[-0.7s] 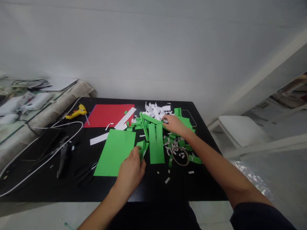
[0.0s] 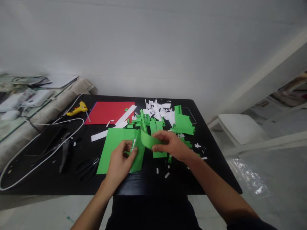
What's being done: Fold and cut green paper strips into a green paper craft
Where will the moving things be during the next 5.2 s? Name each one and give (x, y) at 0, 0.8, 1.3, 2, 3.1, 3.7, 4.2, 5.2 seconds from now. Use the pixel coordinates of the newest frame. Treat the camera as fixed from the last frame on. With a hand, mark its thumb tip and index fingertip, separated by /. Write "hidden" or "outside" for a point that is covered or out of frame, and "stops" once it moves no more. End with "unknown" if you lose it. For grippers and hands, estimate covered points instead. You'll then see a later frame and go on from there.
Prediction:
folded green card with green and white woven inside: (136, 153) (149, 156) (155, 157) (158, 157) (148, 159) (147, 160) stops
green paper strip: (149, 140) (135, 148) (134, 145) (141, 149) (148, 153) (148, 155) stops
left hand: (137, 148)/(134, 147) (145, 155)/(138, 159) (137, 150)/(134, 153) (138, 149)/(135, 157) (146, 159)/(145, 156) (149, 162)/(144, 152) (150, 163)/(147, 154) (152, 162)/(147, 154)
right hand: (153, 147)/(150, 137) (151, 155)/(156, 146) (152, 156)/(152, 147) (159, 152)/(157, 145) (154, 162)/(157, 150) (156, 160)/(157, 151) (153, 162)/(154, 152) (153, 162)/(155, 158)

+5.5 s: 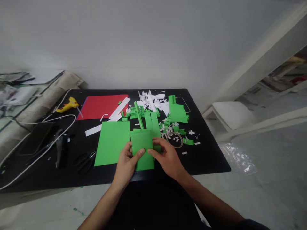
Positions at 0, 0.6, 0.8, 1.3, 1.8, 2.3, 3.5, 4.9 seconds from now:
folded green card with green and white woven inside: (142, 149) (142, 150) (142, 149) (150, 155) (150, 159) (140, 150) (143, 153) (149, 168)
green paper strip: (143, 146) (143, 146) (143, 145) (149, 152) (149, 157) (142, 150) (143, 150) (144, 157)
left hand: (146, 149)/(141, 144) (145, 149)/(140, 145) (144, 149)/(139, 145) (149, 160)/(147, 156) (150, 162)/(148, 157) (142, 149)/(139, 145) (144, 151)/(140, 145) (145, 158)/(143, 160)
right hand: (149, 149)/(149, 144) (150, 149)/(151, 143) (152, 147)/(154, 138) (147, 157)/(147, 139) (147, 151)/(148, 145) (156, 145)/(157, 142) (148, 152)/(150, 146) (150, 157)/(143, 154)

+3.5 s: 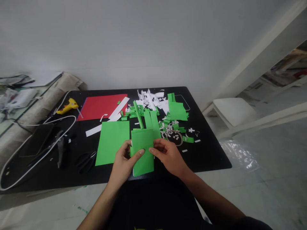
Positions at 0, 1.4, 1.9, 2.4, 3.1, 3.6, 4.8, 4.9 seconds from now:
folded green card with green and white woven inside: (143, 152) (145, 167) (151, 164) (148, 161) (143, 163) (142, 154) stops
green paper strip: (143, 149) (142, 156) (145, 158) (141, 158) (143, 160) (142, 151) (128, 150) (122, 148)
left hand: (144, 149)/(139, 144) (145, 157)/(143, 159) (145, 155)/(139, 160) (144, 153)/(139, 155) (142, 154)/(140, 156) (145, 153)/(144, 147) (130, 150)/(124, 144) (124, 150)/(118, 147)
right hand: (147, 151)/(150, 145) (149, 155)/(142, 153) (148, 158)/(145, 157) (149, 170)/(150, 162) (146, 155)/(143, 148) (149, 147)/(150, 140) (145, 154)/(148, 147) (147, 152)/(149, 147)

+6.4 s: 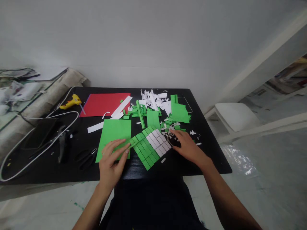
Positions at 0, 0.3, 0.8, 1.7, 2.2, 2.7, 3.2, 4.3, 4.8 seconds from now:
green paper strip: (123, 149) (131, 154) (135, 160) stops
roll of tape: (174, 139) (179, 129) (164, 139) (156, 145) (155, 146) (154, 151) (153, 151) (152, 155) (162, 147)
black-handled scissors: (89, 157) (89, 157) (87, 157) (101, 144) (122, 147) (126, 149) (126, 149) hidden (105, 144)
small piece of white tape: hidden hidden hidden hidden hidden hidden hidden (148, 143) (156, 139)
left hand: (126, 151)/(130, 146) (134, 160)/(141, 149) (89, 158)/(88, 154) (101, 160)/(96, 154) (117, 156)/(110, 152) (113, 157)/(118, 155) (114, 157)/(115, 157) unknown
right hand: (174, 146)/(168, 131) (175, 134)/(176, 120) (166, 140)/(163, 126) (156, 152)/(154, 133) (155, 155)/(153, 135) (153, 157)/(149, 139) (152, 158)/(147, 139) (151, 160)/(145, 141) (161, 156)/(155, 142)

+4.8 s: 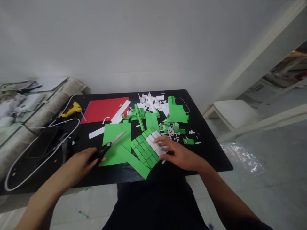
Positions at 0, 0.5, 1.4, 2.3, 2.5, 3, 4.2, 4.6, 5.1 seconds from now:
green paper strip: (134, 161) (134, 161) (134, 161) (139, 152) (147, 151) (153, 167) (156, 173) (156, 167) (155, 168)
roll of tape: (161, 148) (171, 140) stops
black-handled scissors: (106, 148) (101, 150) (91, 153) stops
small piece of white tape: (154, 141) (152, 144) (146, 151) (143, 151) (143, 151) (142, 150) (147, 150) stops
right hand: (160, 157)/(154, 144) (171, 146)/(163, 136) (150, 175)/(145, 148) (154, 165)/(152, 158) (154, 157)/(155, 150) (151, 151)/(153, 150) (148, 151)/(145, 152) (152, 148)/(148, 149) (150, 150)/(150, 152)

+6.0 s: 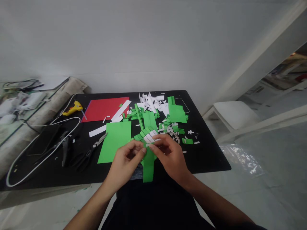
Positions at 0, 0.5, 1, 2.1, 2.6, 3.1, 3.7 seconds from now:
folded green card with green and white woven inside: (147, 141) (147, 141) (147, 141) (146, 148) (140, 151) (142, 152) (145, 148)
green paper strip: (149, 164) (145, 171) (146, 170) (129, 170) (129, 171) (129, 171) (121, 164)
left hand: (146, 148)/(145, 151) (146, 151)/(148, 153) (146, 150)/(146, 155) (129, 153)/(131, 151) (130, 153)/(131, 153) (130, 154)/(131, 153) (123, 151)/(126, 153)
right hand: (151, 146)/(151, 143) (152, 149)/(148, 150) (156, 143)/(154, 146) (152, 142)/(154, 132) (138, 147)/(142, 145) (141, 150)/(144, 137) (143, 145)/(149, 134)

